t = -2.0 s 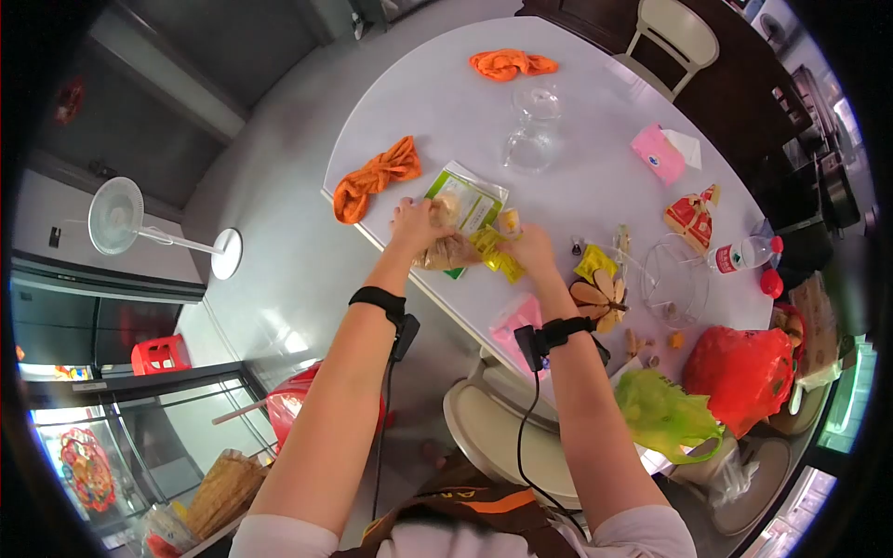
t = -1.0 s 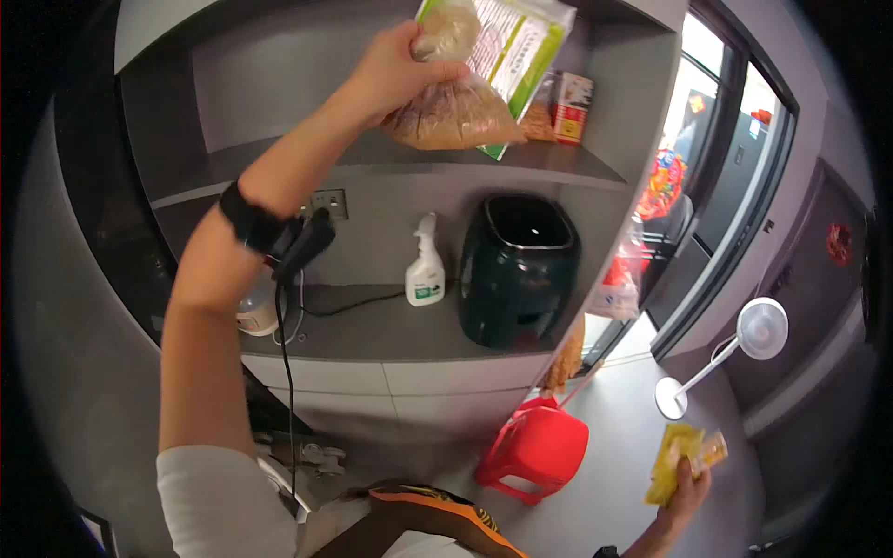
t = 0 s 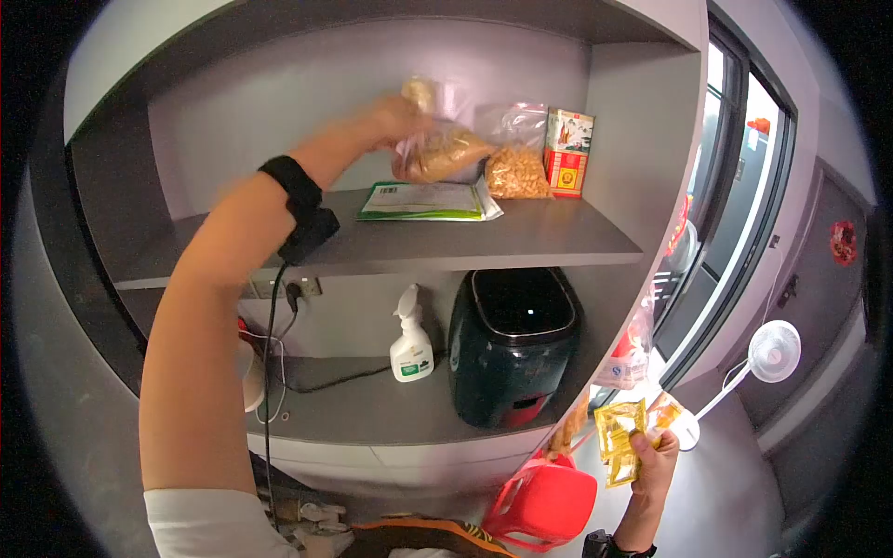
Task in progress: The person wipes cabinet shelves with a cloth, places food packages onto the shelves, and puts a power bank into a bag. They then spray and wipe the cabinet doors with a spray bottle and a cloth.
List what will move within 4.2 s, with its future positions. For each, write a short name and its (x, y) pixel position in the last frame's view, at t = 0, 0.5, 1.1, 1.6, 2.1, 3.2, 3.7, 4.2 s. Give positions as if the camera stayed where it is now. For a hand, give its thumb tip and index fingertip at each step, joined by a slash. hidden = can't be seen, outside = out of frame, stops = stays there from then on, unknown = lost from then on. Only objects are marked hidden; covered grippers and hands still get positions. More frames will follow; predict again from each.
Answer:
bunch of yellow sachets: (624, 437) (625, 266) (579, 195) (582, 197) (578, 207) hidden hidden hidden
left hand: (437, 129)/(415, 128) (593, 195)/(566, 195) (580, 170)/(579, 164) (577, 155)/(571, 155) (586, 194)/(589, 178) unknown
right hand: (635, 433)/(640, 418) (652, 263)/(652, 254) (582, 197)/(582, 182) (578, 145)/(593, 147) (572, 158)/(583, 154) unknown

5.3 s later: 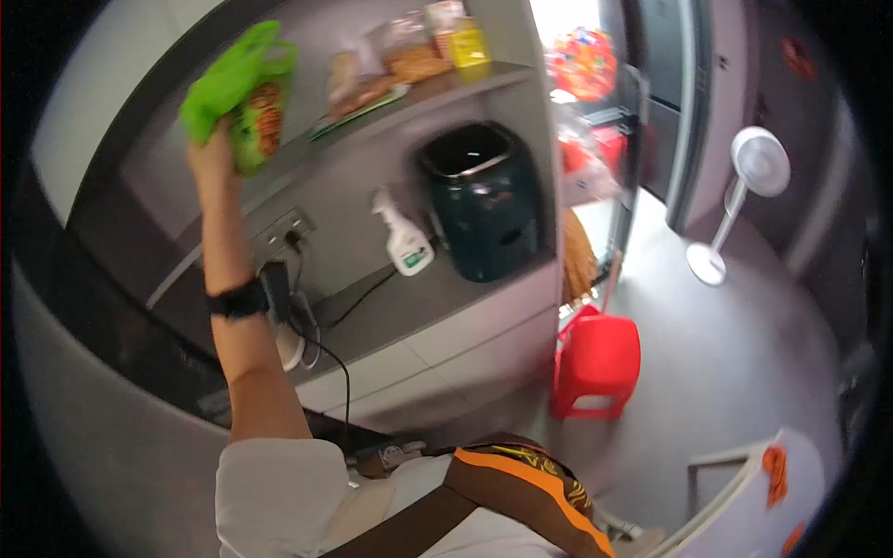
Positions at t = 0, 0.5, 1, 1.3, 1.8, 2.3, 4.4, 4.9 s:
small black object: hidden hidden outside (655, 556) (655, 544) (589, 344) hidden hidden
orange cloth: (774, 474) (774, 474) (774, 474) (774, 474) (774, 474) (774, 474) (774, 474) (775, 452)

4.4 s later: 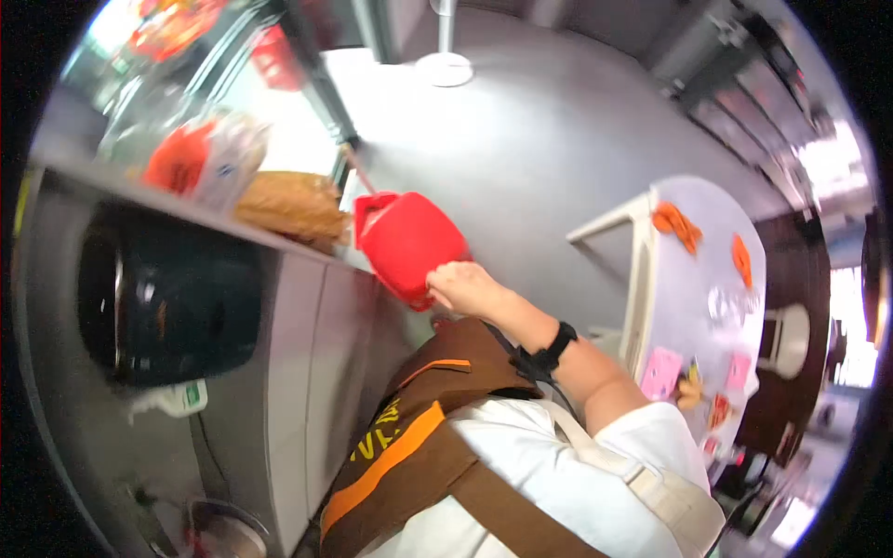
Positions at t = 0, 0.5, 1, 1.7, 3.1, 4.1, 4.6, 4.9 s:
orange cloth: (677, 226) (666, 216) (615, 191) (446, 349) (531, 360) (409, 375) (435, 393) (423, 397)
red plastic stool: (410, 246) (410, 246) (410, 246) (408, 250) (418, 355) stops
black power bank with cables: hidden hidden (429, 533) (429, 533) (429, 533) (429, 533) (423, 536) (453, 557)

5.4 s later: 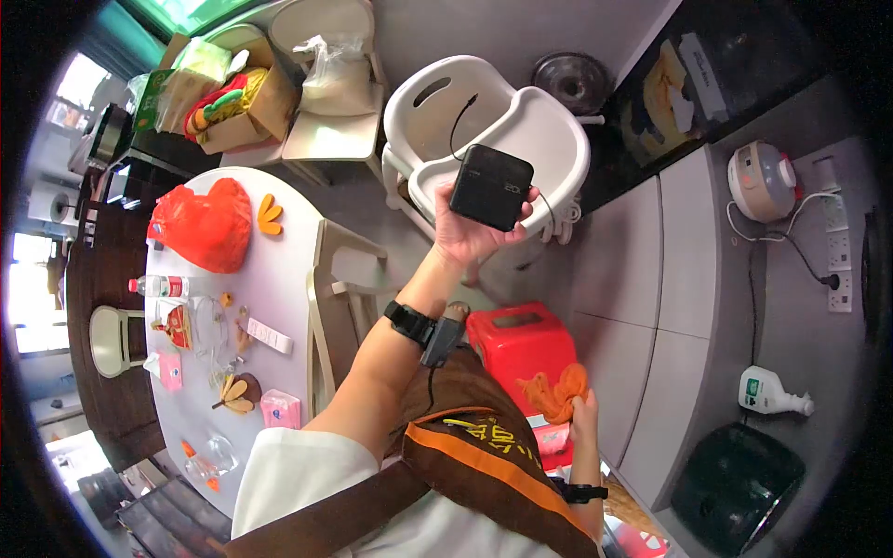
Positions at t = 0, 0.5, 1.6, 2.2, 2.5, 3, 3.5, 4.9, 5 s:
orange cloth: (555, 393) (562, 405) (571, 391) (551, 431) (543, 464) (488, 486) (390, 540) (271, 523) (271, 523)
black power bank with cables: (491, 187) (501, 268) (444, 386) (367, 517) (319, 529) outside outside outside outside
left hand: (452, 175)/(521, 167) (445, 260)/(548, 250) (372, 399)/(480, 382) (311, 542)/(385, 528) (271, 544)/(325, 543) outside outside outside outside
right hand: (572, 395)/(573, 378) (580, 414)/(582, 398) (589, 406)/(588, 387) (561, 448)/(557, 434) (553, 480)/(552, 466) (489, 511)/(481, 497) outside outside outside

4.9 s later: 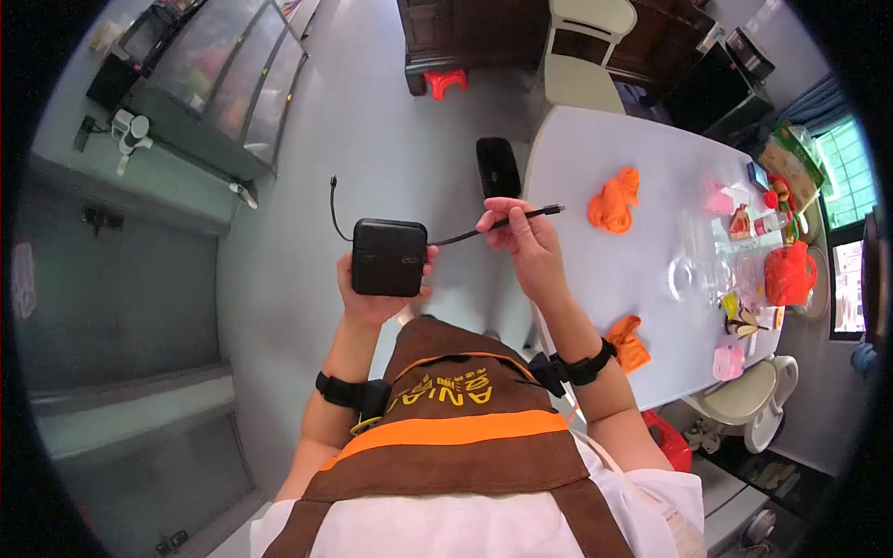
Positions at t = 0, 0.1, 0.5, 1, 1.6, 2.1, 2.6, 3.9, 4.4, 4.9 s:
black power bank with cables: (389, 257) (373, 236) (323, 130) (416, 54) (418, 11) outside outside outside outside outside
left hand: (348, 248)/(415, 232) (331, 221)/(394, 205) (282, 105)/(330, 100) (406, 49)/(404, 29) (370, 6)/outside outside outside outside outside outside
right hand: (517, 209)/(490, 206) (486, 175)/(461, 176) (379, 88)/(378, 84) (402, 42)/(412, 44) (410, 1)/outside outside outside outside outside outside

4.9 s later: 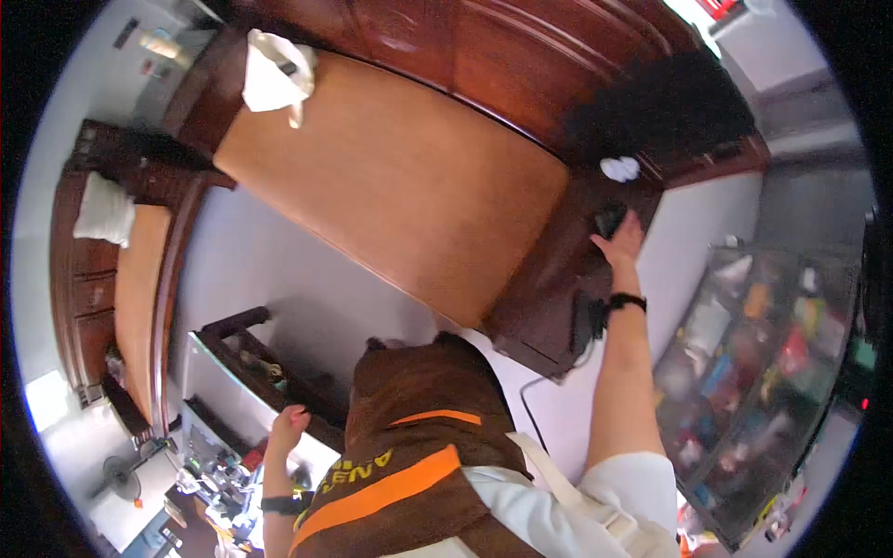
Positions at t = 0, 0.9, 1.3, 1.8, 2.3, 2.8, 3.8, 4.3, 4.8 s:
white tote bag: (278, 74) (268, 68) (256, 63) (253, 76) (301, 75) (361, 105) (400, 121) (547, 155) (566, 163)
left hand: (307, 412)/(304, 406) (281, 86)/(282, 80) (232, 106)/(233, 106) (232, 110)/(232, 106) (277, 94)/(279, 90) (336, 117)/(336, 106) (397, 92)/(401, 90) (537, 114)/(538, 116) (465, 170)/(471, 156)
right hand: (593, 232)/(632, 205) (378, 314)/(394, 301) (331, 161)/(336, 150) (288, 88)/(291, 87) (343, 99)/(352, 94) (362, 158)/(375, 157) (405, 158)/(409, 164) (535, 140)/(535, 144) (539, 211)/(577, 209)

